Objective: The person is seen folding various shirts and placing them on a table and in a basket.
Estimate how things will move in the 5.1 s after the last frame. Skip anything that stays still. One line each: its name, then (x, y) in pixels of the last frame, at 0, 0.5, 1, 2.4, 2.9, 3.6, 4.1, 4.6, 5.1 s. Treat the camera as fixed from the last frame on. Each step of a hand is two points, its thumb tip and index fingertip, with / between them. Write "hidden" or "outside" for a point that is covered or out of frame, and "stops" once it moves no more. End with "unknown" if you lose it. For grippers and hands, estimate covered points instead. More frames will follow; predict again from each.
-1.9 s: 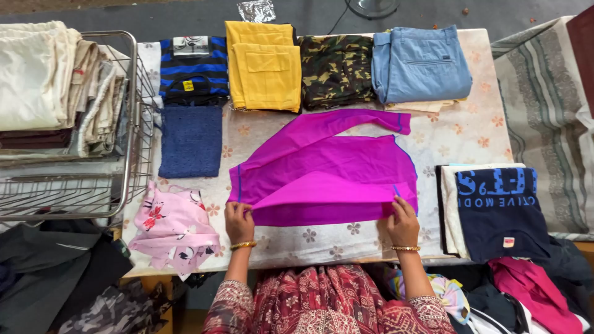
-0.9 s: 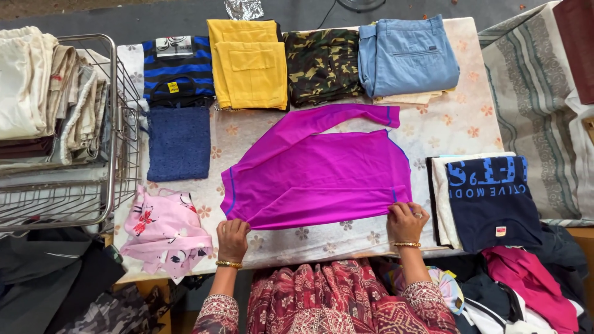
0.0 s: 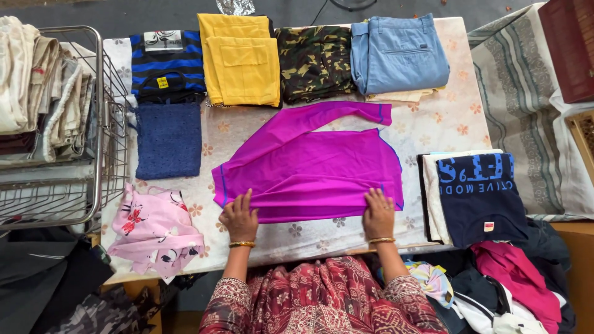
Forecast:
magenta long-sleeve shirt: (311, 171) (313, 171) (310, 172) (311, 172) (310, 174) (317, 174) (313, 172) (313, 181) (310, 195)
left hand: (256, 210)/(250, 191) (235, 221)/(237, 220) (237, 228)/(236, 221) (251, 226)/(243, 222) (266, 203)/(268, 199) (265, 202)/(254, 182) (264, 184)/(255, 170) (243, 163)/(248, 155) (234, 199)/(240, 195)
right hand: (365, 205)/(363, 193) (381, 205)/(378, 201) (381, 212)/(377, 201) (275, 231)/(268, 221) (262, 235)/(262, 233) (359, 193)/(360, 185) (366, 145)/(363, 134) (376, 163)/(375, 159) (385, 191)/(382, 190)

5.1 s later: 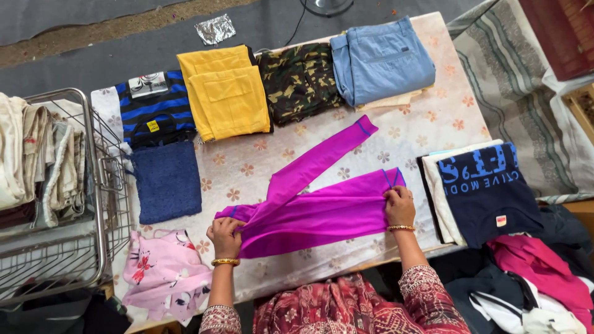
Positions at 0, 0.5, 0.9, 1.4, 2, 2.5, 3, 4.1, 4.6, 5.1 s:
magenta long-sleeve shirt: (314, 213) (315, 215) (315, 203) (315, 192) (312, 191) (315, 191) (316, 193) (309, 196) stops
left hand: (239, 231)/(244, 226) (250, 229)/(242, 225) (242, 212)/(237, 203) (261, 221)/(266, 211) (243, 225)/(230, 220) (251, 225)/(239, 212) (253, 232)/(241, 215) (245, 239)/(239, 235) (242, 242)/(234, 234) (239, 239)/(243, 237)
right hand: (389, 196)/(385, 196) (375, 189)/(374, 174) (384, 171)/(379, 169) (359, 185)/(354, 173) (384, 200)/(400, 191) (385, 204)/(392, 190) (387, 208)/(389, 193) (387, 209)/(389, 206) (380, 204)/(389, 196) (388, 180)/(384, 174)

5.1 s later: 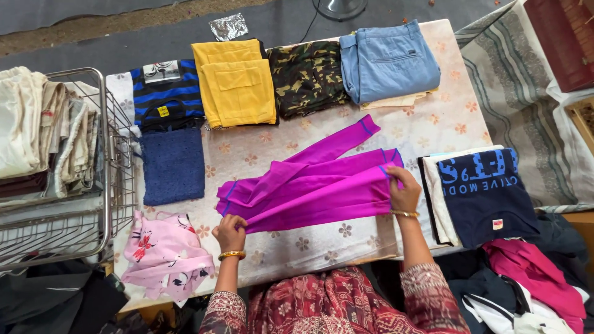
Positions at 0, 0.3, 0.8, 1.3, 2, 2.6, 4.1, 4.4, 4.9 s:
left hand: (242, 227)/(246, 224) (242, 227)/(247, 229) (297, 222)/(295, 203) (250, 219)/(249, 213) (250, 225)/(244, 231) (292, 233)/(290, 212) (278, 220)/(274, 214) (276, 215)/(271, 212) (262, 206)/(267, 213)
right hand: (392, 175)/(388, 169) (396, 205)/(391, 201) (346, 213)/(348, 197) (387, 200)/(385, 194) (385, 207)/(390, 202) (322, 224)/(320, 206) (356, 190)/(354, 187) (350, 148)/(358, 139) (372, 218)/(375, 223)

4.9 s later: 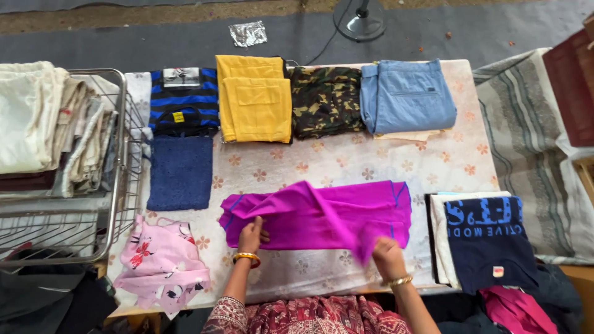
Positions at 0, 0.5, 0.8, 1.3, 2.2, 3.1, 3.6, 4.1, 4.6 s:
magenta long-sleeve shirt: (317, 216) (317, 218) (322, 218) (329, 207) (331, 210) (327, 213) (324, 213) stops
left hand: (262, 218)/(267, 224) (253, 199)/(263, 215) (266, 193)/(269, 201) (265, 184)/(258, 179) (278, 208)/(273, 190) (264, 212)/(259, 203) (260, 204)/(265, 198) (265, 201)/(262, 195) (262, 196)/(259, 193)
right hand: (372, 247)/(375, 253) (384, 216)/(383, 201) (395, 187)/(396, 185) (359, 194)/(364, 182) (387, 173)/(383, 167) (317, 247)/(320, 230) (370, 229)/(365, 215) (362, 215)/(371, 198) (395, 196)/(396, 193)

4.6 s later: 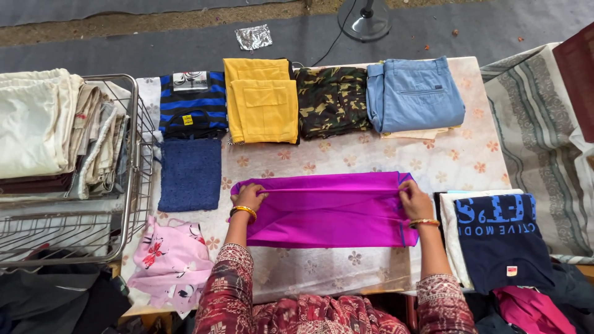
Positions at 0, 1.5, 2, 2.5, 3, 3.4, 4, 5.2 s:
left hand: (267, 195)/(264, 192) (284, 220)/(269, 208) (283, 230)/(278, 227) (280, 225)/(274, 223) (279, 226)/(274, 224) (276, 222)/(272, 220) (281, 230)/(283, 214) (319, 214)/(317, 195)
right hand: (399, 190)/(400, 187) (395, 225)/(402, 212) (394, 230)/(399, 216) (393, 220)/(400, 215) (396, 231)/(402, 223) (395, 212)/(401, 211) (398, 211)/(403, 198) (308, 230)/(304, 209)

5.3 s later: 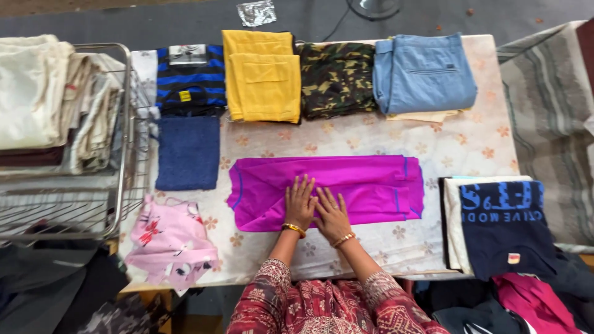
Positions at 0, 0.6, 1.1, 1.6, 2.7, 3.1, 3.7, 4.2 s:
magenta long-sleeve shirt: (325, 190) (322, 191) (319, 191) (319, 191) (305, 191) (305, 190) (292, 191) (284, 193)
left hand: (316, 197)/(313, 177) (322, 201)/(316, 179) (321, 202)/(316, 180) (322, 201)/(316, 180) (382, 196)/(388, 185) (365, 200)/(369, 175) (323, 190)/(327, 180) (295, 207)/(288, 195)
right hand: (312, 218)/(312, 196) (396, 189)/(422, 180) (389, 191)/(402, 163) (393, 192)/(397, 172) (336, 203)/(340, 183) (378, 205)/(376, 197) (332, 205)/(338, 181) (299, 210)/(296, 189)

